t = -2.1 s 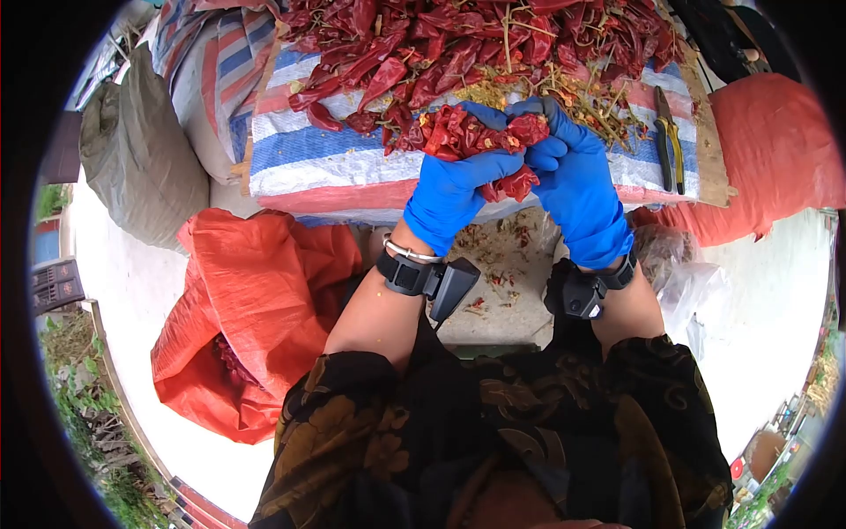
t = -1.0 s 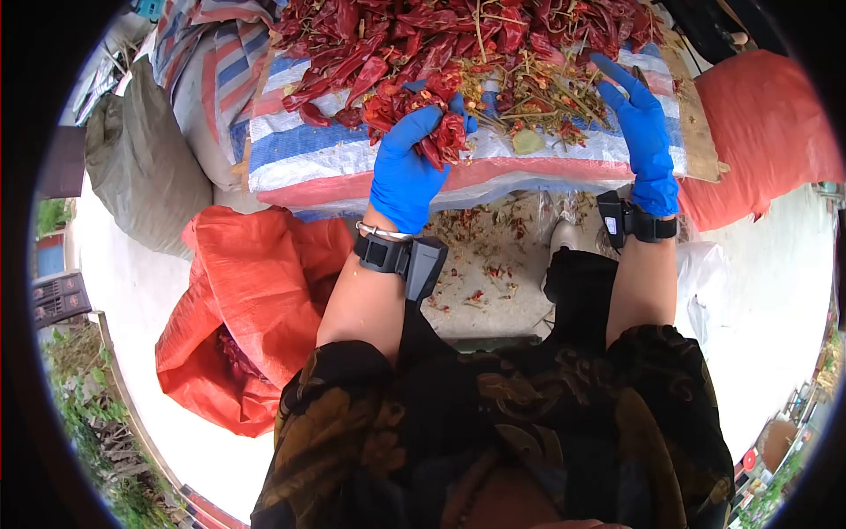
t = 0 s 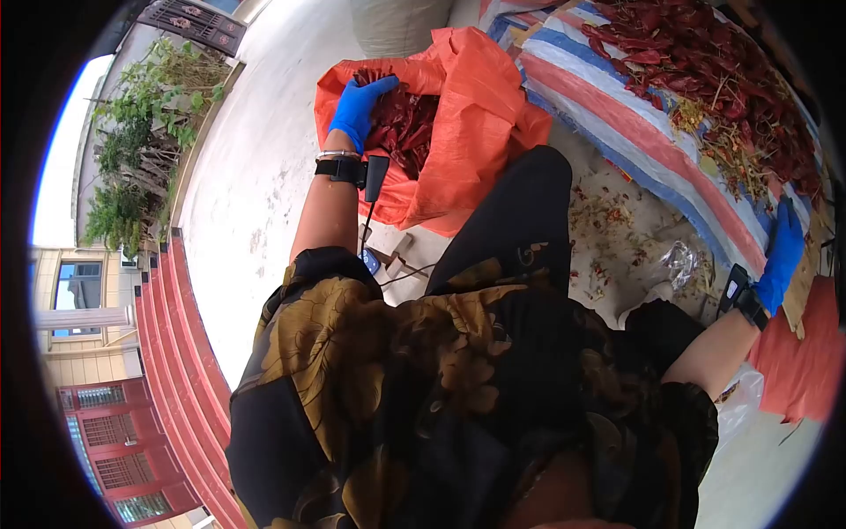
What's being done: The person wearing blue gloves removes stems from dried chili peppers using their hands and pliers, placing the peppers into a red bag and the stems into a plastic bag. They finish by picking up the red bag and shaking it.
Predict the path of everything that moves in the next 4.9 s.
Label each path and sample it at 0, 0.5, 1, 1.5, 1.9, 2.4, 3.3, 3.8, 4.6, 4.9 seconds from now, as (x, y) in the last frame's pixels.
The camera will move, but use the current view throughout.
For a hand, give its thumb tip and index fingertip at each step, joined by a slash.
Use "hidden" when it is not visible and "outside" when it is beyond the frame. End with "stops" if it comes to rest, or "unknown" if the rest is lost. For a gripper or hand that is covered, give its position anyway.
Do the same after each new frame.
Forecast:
bunch of chili stems: (734, 156) (734, 156) (734, 156) (731, 142) (756, 159) (797, 194) (743, 442) (742, 442) (732, 437) (734, 423)
left hand: (389, 77)/(392, 74) (478, 32)/(460, 15) (638, 184)/(653, 155) (628, 176)/(640, 157) (623, 174)/(635, 159) (606, 170)/(621, 157) (658, 239)/(677, 229) (755, 401)/(773, 395) (739, 423)/(750, 419) (758, 408)/(761, 400)
right hand: (782, 206)/(786, 198) (768, 196)/(784, 193) (728, 158)/(767, 152) (730, 157)/(743, 142) (761, 161)/(768, 160) (805, 199)/(805, 192) (744, 444)/(745, 438) (747, 446)/(750, 437) (733, 440)/(736, 430) (732, 430)/(734, 422)

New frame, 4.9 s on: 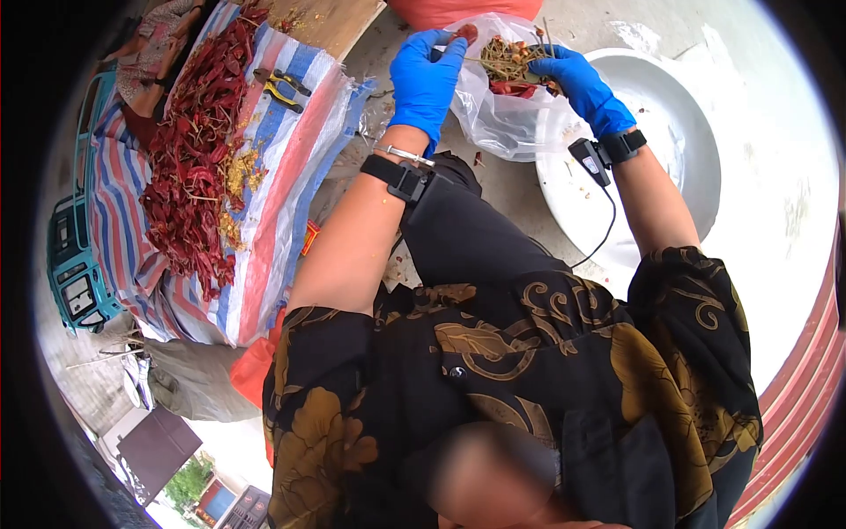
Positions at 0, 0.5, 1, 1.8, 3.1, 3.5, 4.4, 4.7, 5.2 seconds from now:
bunch of chili stems: (518, 63) (498, 78) stops
small dried red chili: (465, 34) (426, 72) (408, 106) (407, 130) hidden hidden hidden hidden hidden
few dried red chilies: (513, 89) hidden hidden (512, 75) (469, 100) (476, 99) (404, 135) (394, 138) (386, 144)
left hand: (467, 44)/(457, 42) (424, 80)/(418, 82) (406, 116)/(403, 113) (403, 136)/(394, 132) (469, 88)/(466, 72) (482, 87)/(474, 74) (394, 127)/(389, 109) (383, 130)/(380, 113) (374, 138)/(369, 122)
right hand: (532, 59)/(524, 55) (494, 53)/(496, 53) (512, 92)/(514, 91) (534, 85)/(530, 85) (514, 90)/(493, 103) (509, 77)/(499, 83) (483, 156)/(478, 149) (488, 155)/(482, 144) (478, 120)/(483, 120)

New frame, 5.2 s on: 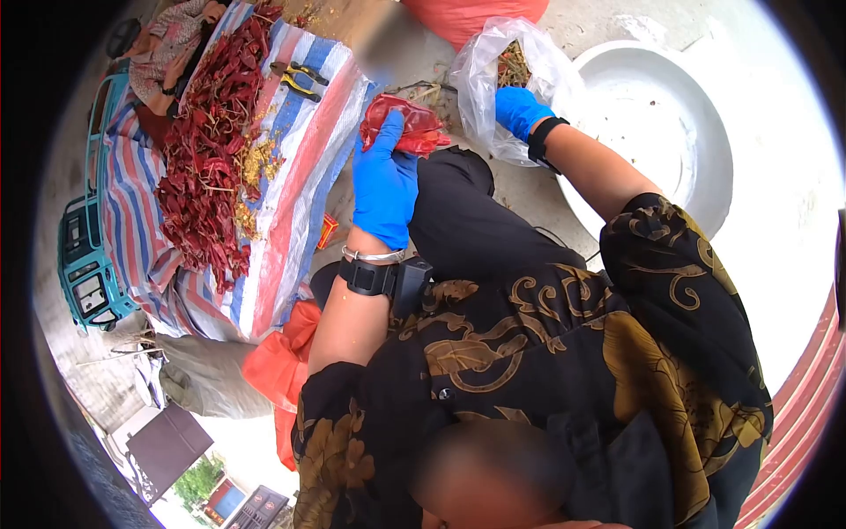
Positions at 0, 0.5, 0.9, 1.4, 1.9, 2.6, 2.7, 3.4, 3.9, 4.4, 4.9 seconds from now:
few dried red chilies: (404, 126) (400, 132) (401, 135) (399, 135) (405, 135) (391, 153) (387, 157) (344, 203) (260, 396) (314, 441) hidden
dried red chili: hidden hidden (516, 88) (516, 79) (515, 70) (531, 39) (532, 39) (384, 194) (260, 372) hidden hidden
left hand: (393, 118)/(388, 104) (389, 126)/(384, 113) (391, 129)/(385, 115) (387, 131)/(385, 116) (394, 130)/(388, 114) (382, 149)/(373, 129) (378, 153)/(369, 133) (331, 204)/(325, 175) (254, 403)/(246, 395) (302, 447)/(300, 439) (327, 396)/(301, 401)
right hand: (493, 110)/(498, 111) (500, 81)/(503, 82) (524, 81)/(526, 76) (512, 82)/(512, 76) (523, 65)/(521, 46) (536, 37)/(528, 33) (537, 36)/(531, 34) (365, 178)/(347, 166) (323, 232)/(318, 230) (378, 137)/(369, 134) (530, 79)/(527, 89)

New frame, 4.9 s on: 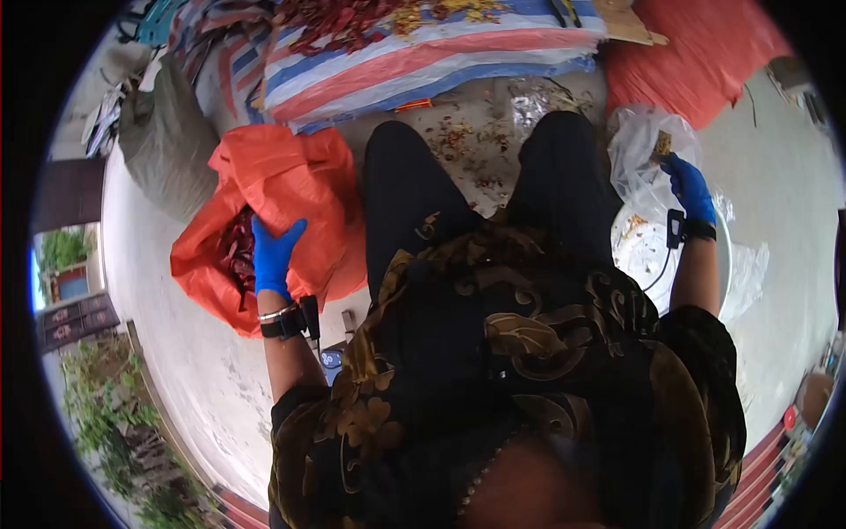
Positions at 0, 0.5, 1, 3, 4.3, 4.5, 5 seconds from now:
red woven sack: (271, 222) (271, 222) (271, 222) (286, 230) (304, 195) (305, 190) (311, 184)
clear plastic bag: (650, 159) (650, 159) (663, 142) (647, 108) stops
left hand: (300, 223)/(258, 209) (292, 217)/(260, 202) (275, 220)/(259, 202) (149, 348)/(145, 336) (287, 239)/(267, 216) (274, 190)/(261, 177) (283, 166)/(271, 149)
right hand: (673, 158)/(661, 161) (695, 151)/(689, 150) (702, 174)/(695, 179) (317, 168)/(306, 148) (315, 140)/(309, 119) (313, 139)/(305, 120) (306, 133)/(303, 117)

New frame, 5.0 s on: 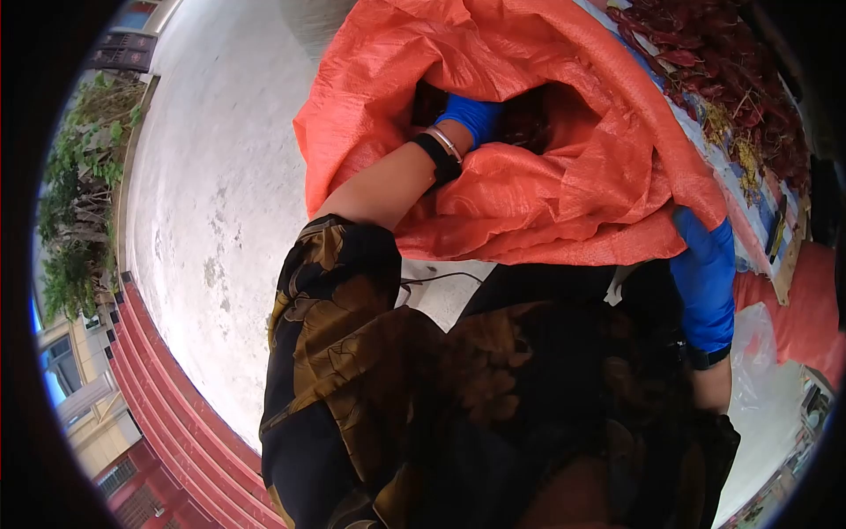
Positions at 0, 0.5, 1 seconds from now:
red woven sack: (513, 135) (496, 142) (493, 115)
left hand: (510, 94)/(515, 66) (420, 124)/(426, 96) (480, 55)/(475, 41)
right hand: (688, 218)/(685, 182) (683, 223)/(676, 184) (668, 206)/(660, 153)

